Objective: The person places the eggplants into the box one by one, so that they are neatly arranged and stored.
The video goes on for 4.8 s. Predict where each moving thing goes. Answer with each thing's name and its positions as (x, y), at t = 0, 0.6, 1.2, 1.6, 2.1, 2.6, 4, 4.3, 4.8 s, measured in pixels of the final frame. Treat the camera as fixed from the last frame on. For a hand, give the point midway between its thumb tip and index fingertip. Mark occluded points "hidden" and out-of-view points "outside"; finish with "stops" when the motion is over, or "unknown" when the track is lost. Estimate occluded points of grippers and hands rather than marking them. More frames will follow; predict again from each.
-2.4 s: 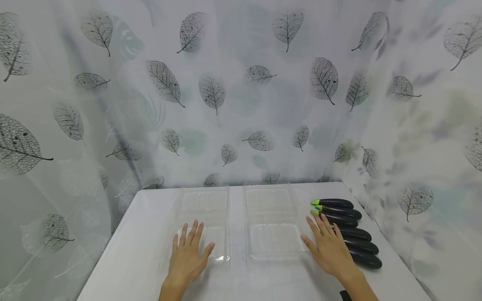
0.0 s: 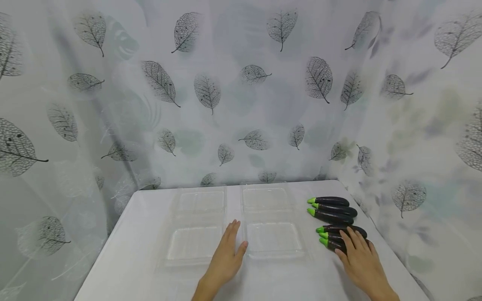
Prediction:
dark purple eggplant with green stem: (340, 248) (340, 248) (344, 250) (343, 249) (342, 249) (342, 249) (341, 240) (339, 238) (328, 232)
right hand: (341, 241) (349, 247) (351, 251) (352, 252) (353, 254) (353, 255) (351, 245) (350, 243) (340, 236)

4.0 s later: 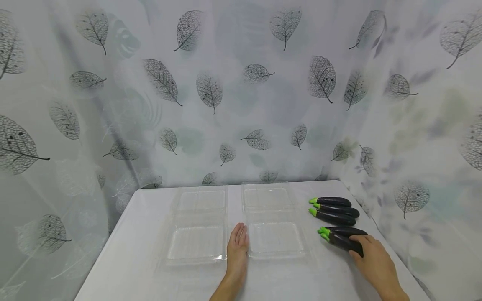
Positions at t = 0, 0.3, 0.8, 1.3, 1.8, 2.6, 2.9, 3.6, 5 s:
dark purple eggplant with green stem: (347, 243) (346, 241) (337, 235) (328, 229) (318, 223) (303, 219) (298, 219) (288, 218) (274, 222)
right hand: (353, 246) (352, 243) (342, 237) (333, 231) (322, 226) (308, 221) (303, 220) (293, 218) (281, 222)

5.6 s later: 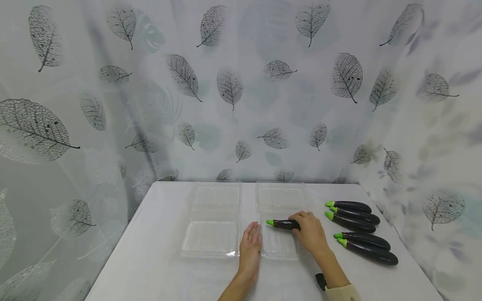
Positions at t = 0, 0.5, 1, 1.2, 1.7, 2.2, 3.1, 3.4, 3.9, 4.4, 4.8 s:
right hand: (294, 224) (294, 224) (295, 224) (296, 223) (303, 221) (318, 222) (338, 230) (346, 234) (358, 241) (366, 245) (368, 247)

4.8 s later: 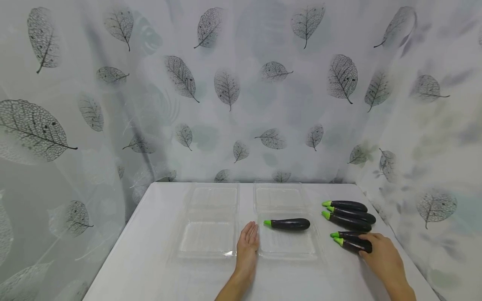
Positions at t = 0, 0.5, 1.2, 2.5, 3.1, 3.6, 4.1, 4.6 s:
dark purple eggplant with green stem: (359, 246) (359, 247) (355, 243) (344, 237) (334, 232) (323, 226) (313, 222) (304, 218)
right hand: (364, 246) (364, 251) (363, 250) (361, 244) (356, 239) (348, 236) (341, 235) (333, 230)

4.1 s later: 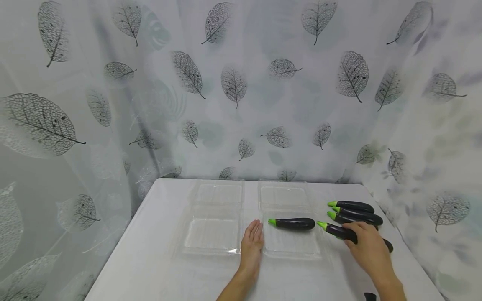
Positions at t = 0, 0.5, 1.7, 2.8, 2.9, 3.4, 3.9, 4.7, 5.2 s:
dark purple eggplant with green stem: (344, 233) (336, 229) (311, 226) (293, 227) (293, 227) (292, 229) (292, 231) stops
right hand: (348, 236) (340, 231) (317, 227) (298, 227) (297, 228) (295, 230) (296, 232) (296, 236) (299, 230)

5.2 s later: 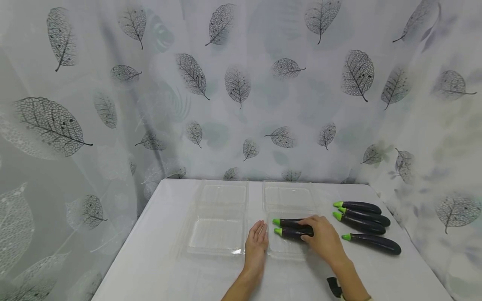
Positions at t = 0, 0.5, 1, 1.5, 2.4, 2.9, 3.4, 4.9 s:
dark purple eggplant with green stem: (373, 242) (373, 242) (373, 242) (373, 242) (369, 238) (369, 239) (368, 239) (369, 230)
right hand: (303, 231) (324, 222) (338, 223) (348, 226) (364, 237) (366, 241) (366, 240) (367, 231)

